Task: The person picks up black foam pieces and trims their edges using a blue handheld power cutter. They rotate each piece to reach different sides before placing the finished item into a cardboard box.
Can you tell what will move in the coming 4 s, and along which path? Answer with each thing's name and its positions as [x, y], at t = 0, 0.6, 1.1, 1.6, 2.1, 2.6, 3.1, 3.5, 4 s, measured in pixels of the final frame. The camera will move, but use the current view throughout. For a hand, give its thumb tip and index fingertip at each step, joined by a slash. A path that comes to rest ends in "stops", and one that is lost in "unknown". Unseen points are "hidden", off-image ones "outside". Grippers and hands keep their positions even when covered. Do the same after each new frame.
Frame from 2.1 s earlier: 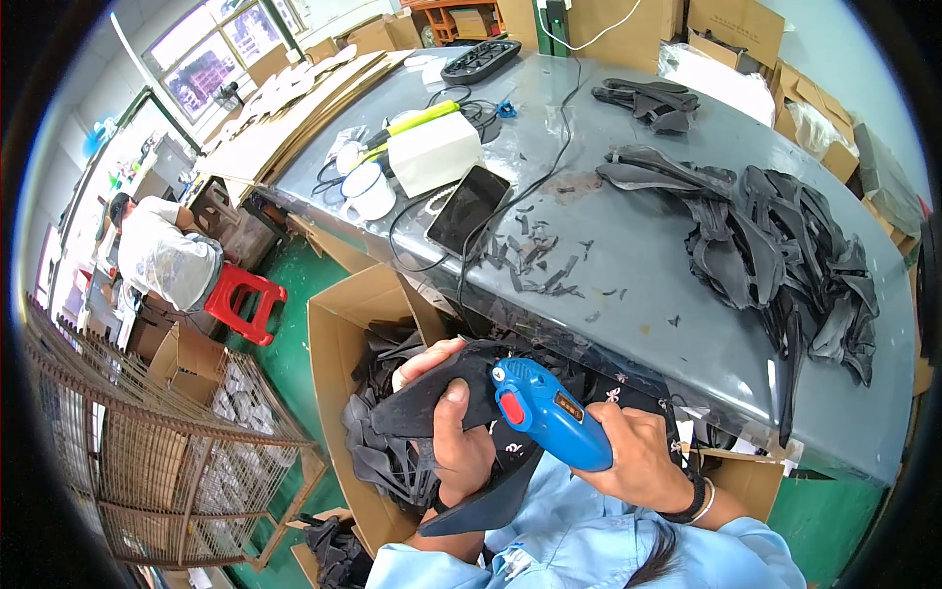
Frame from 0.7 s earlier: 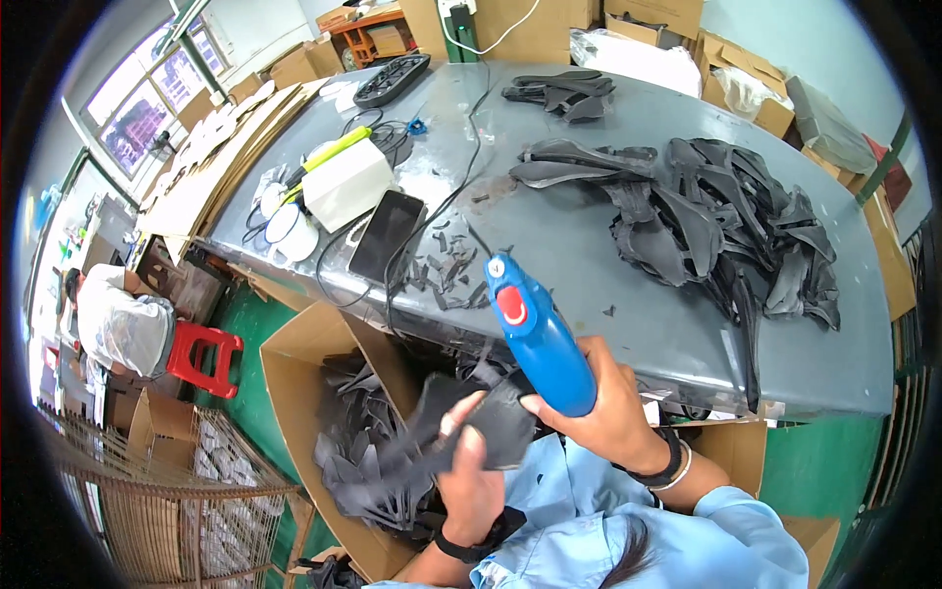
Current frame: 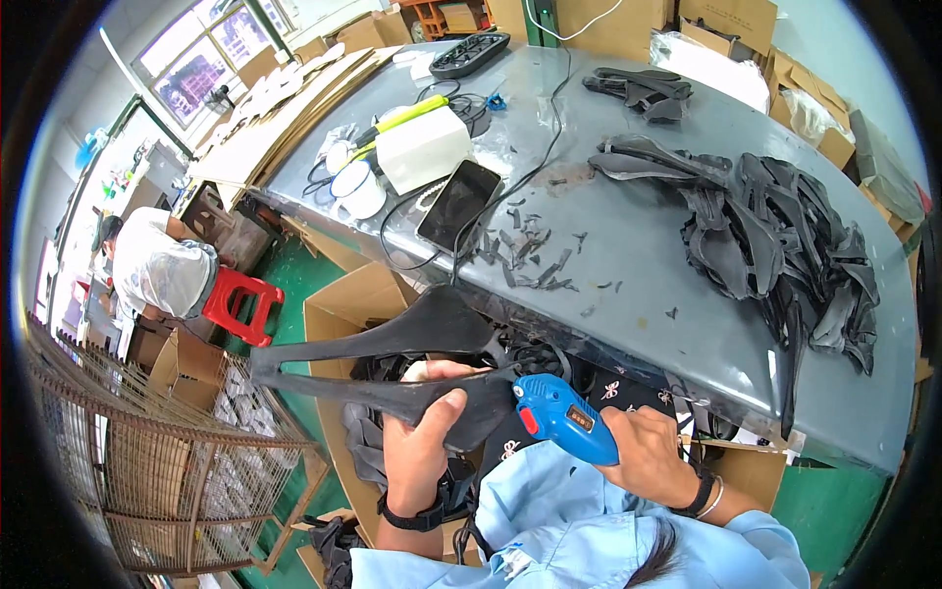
blue handheld power cutter: [564, 418] [596, 386] [570, 400] [624, 397] [599, 368] [564, 389] [633, 282] [619, 301] [559, 403]
black forked foam piece: [405, 375] [385, 459] hidden hidden hidden hidden hidden hidden hidden
black forked foam piece: [655, 162] [655, 162] [655, 162] [628, 164] [549, 276] [519, 311] [585, 377] [533, 393] [421, 409]
left hand: [456, 396]/[461, 370] [382, 456]/[390, 451] [500, 277]/[509, 273] [597, 163]/[593, 176] [503, 308]/[524, 282] [511, 390]/[498, 350] [521, 386]/[505, 358] [535, 396]/[560, 351] [396, 411]/[409, 342]
right hand: [594, 452]/[603, 415] [599, 427]/[616, 391] [587, 441]/[602, 402] [621, 435]/[648, 397] [598, 413]/[628, 376] [572, 439]/[600, 396] [613, 357]/[643, 303] [599, 385]/[627, 322] [561, 460]/[597, 407]

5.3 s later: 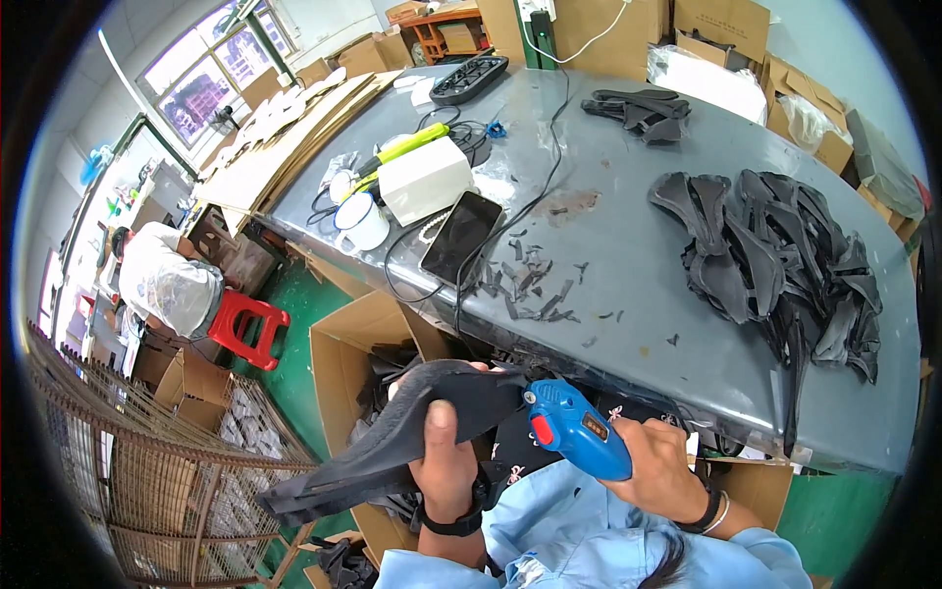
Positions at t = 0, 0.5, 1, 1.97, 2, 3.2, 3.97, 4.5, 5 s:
blue handheld power cutter: [575, 428] [570, 433] [562, 440] [575, 412] [569, 421] [582, 424] [556, 455] [562, 438] [554, 439]
black forked foam piece: [409, 434] [420, 437] [409, 384] [459, 415] [453, 409] [408, 443] [386, 419] [433, 403] [443, 420]
left hand: [438, 405]/[448, 366] [485, 399]/[462, 363] [494, 406]/[503, 378] [553, 450]/[562, 388] [547, 446]/[559, 375] [484, 410]/[489, 380] [519, 425]/[532, 397] [417, 383]/[395, 343] [446, 411]/[417, 384]
right hand: [600, 468]/[612, 427] [586, 476]/[602, 431] [599, 479]/[602, 436] [582, 474]/[597, 421] [580, 476]/[594, 423] [604, 467]/[616, 422] [596, 489]/[597, 450] [588, 478]/[597, 443] [568, 486]/[589, 445]

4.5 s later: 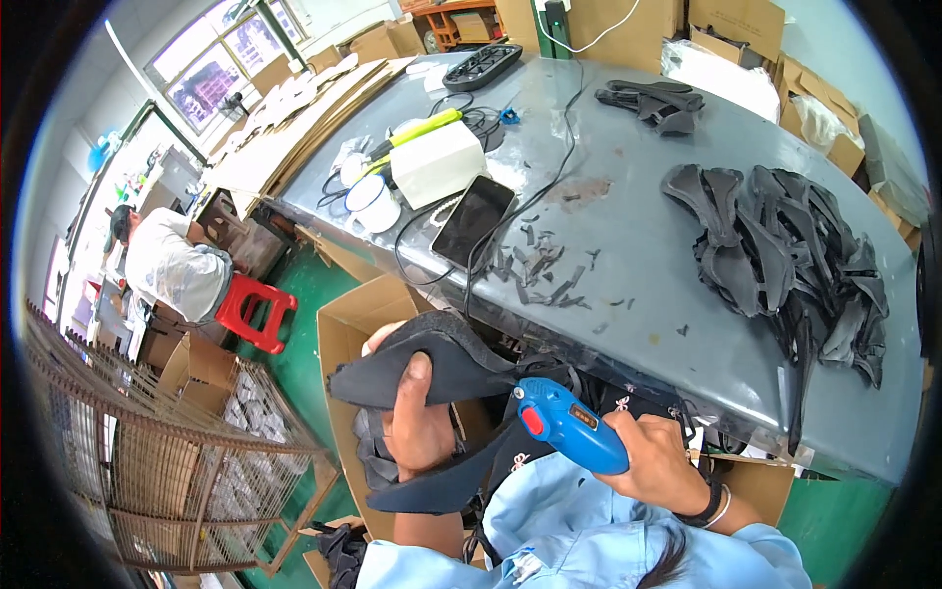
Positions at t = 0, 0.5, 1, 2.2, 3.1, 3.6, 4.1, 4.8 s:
blue handheld power cutter: [570, 424] [562, 425] [563, 422] [634, 316] [583, 414] [577, 425] [612, 397] [579, 414]
black forked foam piece: [442, 383] [451, 401] [447, 411] [554, 409] [433, 384] [423, 363] [405, 450] hidden
left hand: [427, 361]/[406, 321] [455, 391]/[426, 363] [473, 397]/[450, 363] [585, 471]/[597, 393] [448, 416]/[454, 374] [480, 395]/[486, 369] [394, 451]/[402, 449] [442, 376]/[456, 366]
right hand: [594, 466]/[605, 430] [574, 474]/[596, 432] [589, 463]/[601, 422] [613, 392]/[634, 348] [601, 453]/[620, 414] [606, 459]/[615, 423] [610, 439]/[632, 401] [596, 458]/[614, 416]

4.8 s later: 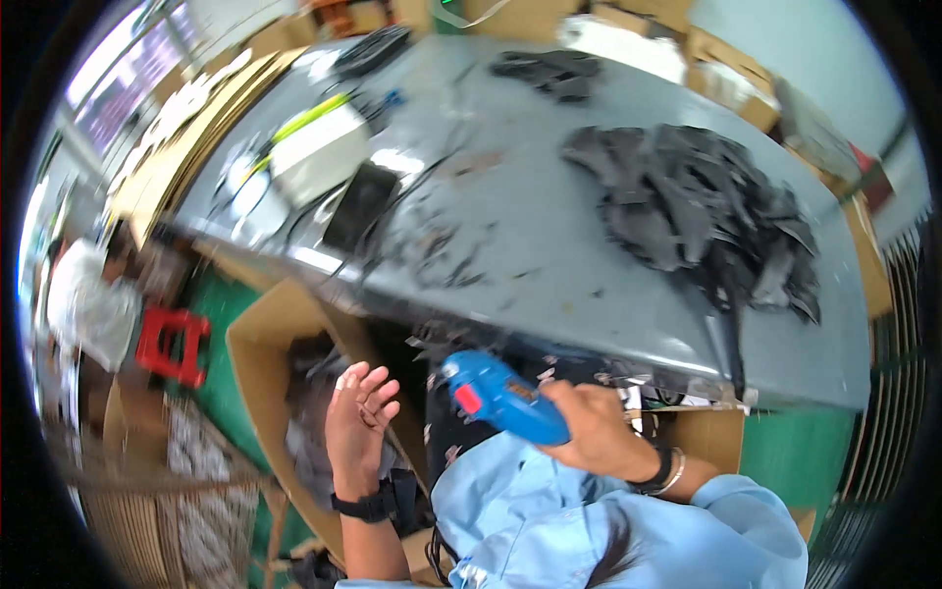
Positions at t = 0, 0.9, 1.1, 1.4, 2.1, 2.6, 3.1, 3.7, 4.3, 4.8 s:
blue handheld power cutter: [503, 398] [611, 350] [630, 292] [608, 273] [599, 295] [499, 416] [518, 369] [559, 274] [505, 406] [505, 408]
black forked foam piece: [611, 162] [572, 201] [552, 286] [556, 336] [477, 355] [413, 339] [460, 374] [480, 410] [341, 448] [334, 432]
left hand: [351, 380]/[364, 366] [544, 249]/[540, 246] [531, 338]/[518, 338] [557, 413]/[546, 406] [424, 374]/[451, 343] [408, 453]/[415, 359] [440, 410]/[426, 382] [496, 413]/[530, 364] [328, 447]/[329, 358] [325, 423]/[351, 352]
right hand: [532, 441]/[542, 394] [589, 395]/[624, 355] [600, 343]/[633, 314] [580, 326]/[614, 303] [573, 366]/[601, 326] [506, 479]/[537, 416] [516, 449]/[555, 373] [553, 375]/[563, 311] [513, 465]/[543, 405] [531, 455]/[549, 402]

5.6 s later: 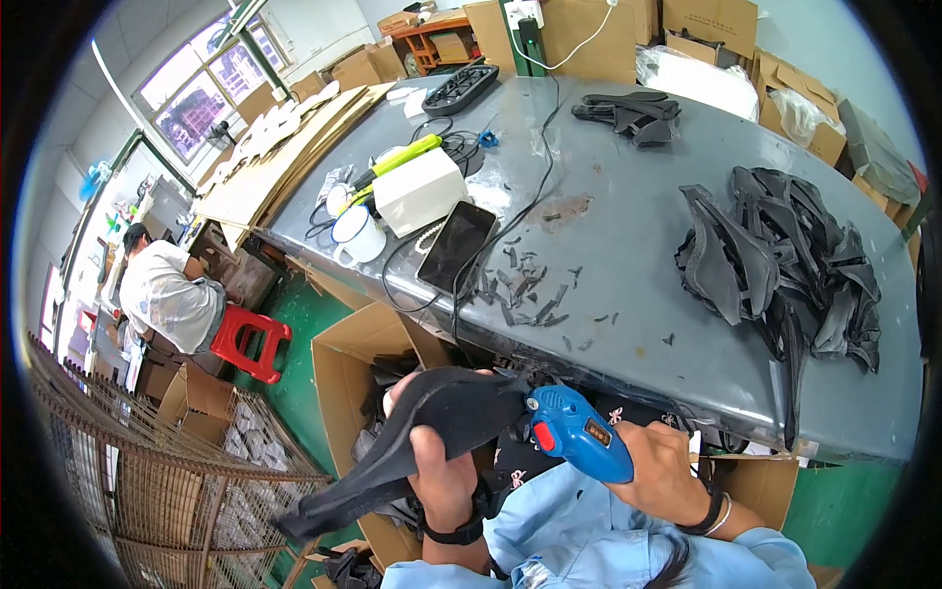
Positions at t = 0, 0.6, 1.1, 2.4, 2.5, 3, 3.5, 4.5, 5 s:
blue handheld power cutter: [578, 433] [568, 441] [563, 445] [559, 464] [573, 435] [566, 434] [585, 423] [557, 444] [561, 437]
black forked foam piece: [412, 437] [417, 448] [398, 395] [439, 447] [440, 463] [440, 478] [398, 447] [400, 404] [436, 414]
left hand: [427, 427]/[431, 376] [479, 410]/[463, 376] [492, 414]/[501, 386] [428, 385]/[430, 370] [430, 398]/[419, 376] [465, 410]/[444, 372] [469, 408]/[479, 376] [505, 413]/[512, 377] [424, 399]/[399, 365]
right hand: [602, 473]/[613, 432] [590, 483]/[605, 439] [600, 481]/[602, 441] [578, 514]/[585, 460] [581, 492]/[609, 435] [587, 477]/[603, 432] [604, 466]/[620, 424] [582, 479]/[595, 445] [584, 473]/[594, 436]

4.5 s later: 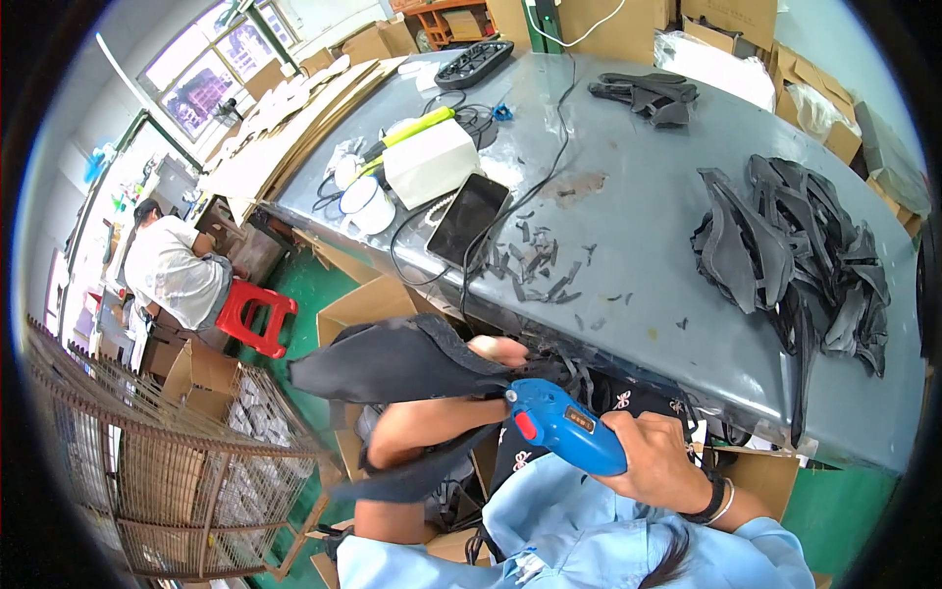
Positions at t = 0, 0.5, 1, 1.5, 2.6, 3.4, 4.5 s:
blue handheld power cutter: [565, 426] [570, 419] [562, 423] [562, 420] [635, 319] [583, 403] [601, 402]
black forked foam piece: [405, 380] [443, 391] [450, 407] [443, 409] [530, 412] [435, 400] [447, 381]
left hand: [514, 392]/[522, 354] [430, 375]/[404, 338] [459, 395]/[436, 360] [480, 387]/[468, 359] [571, 442]/[594, 414] [453, 423]/[448, 372] [445, 394]/[447, 386]
right hand: [588, 463]/[604, 429] [591, 458]/[604, 419] [569, 476]/[598, 429] [590, 460]/[603, 421] [614, 401]/[640, 347] [594, 445]/[617, 406] [608, 441]/[630, 402]

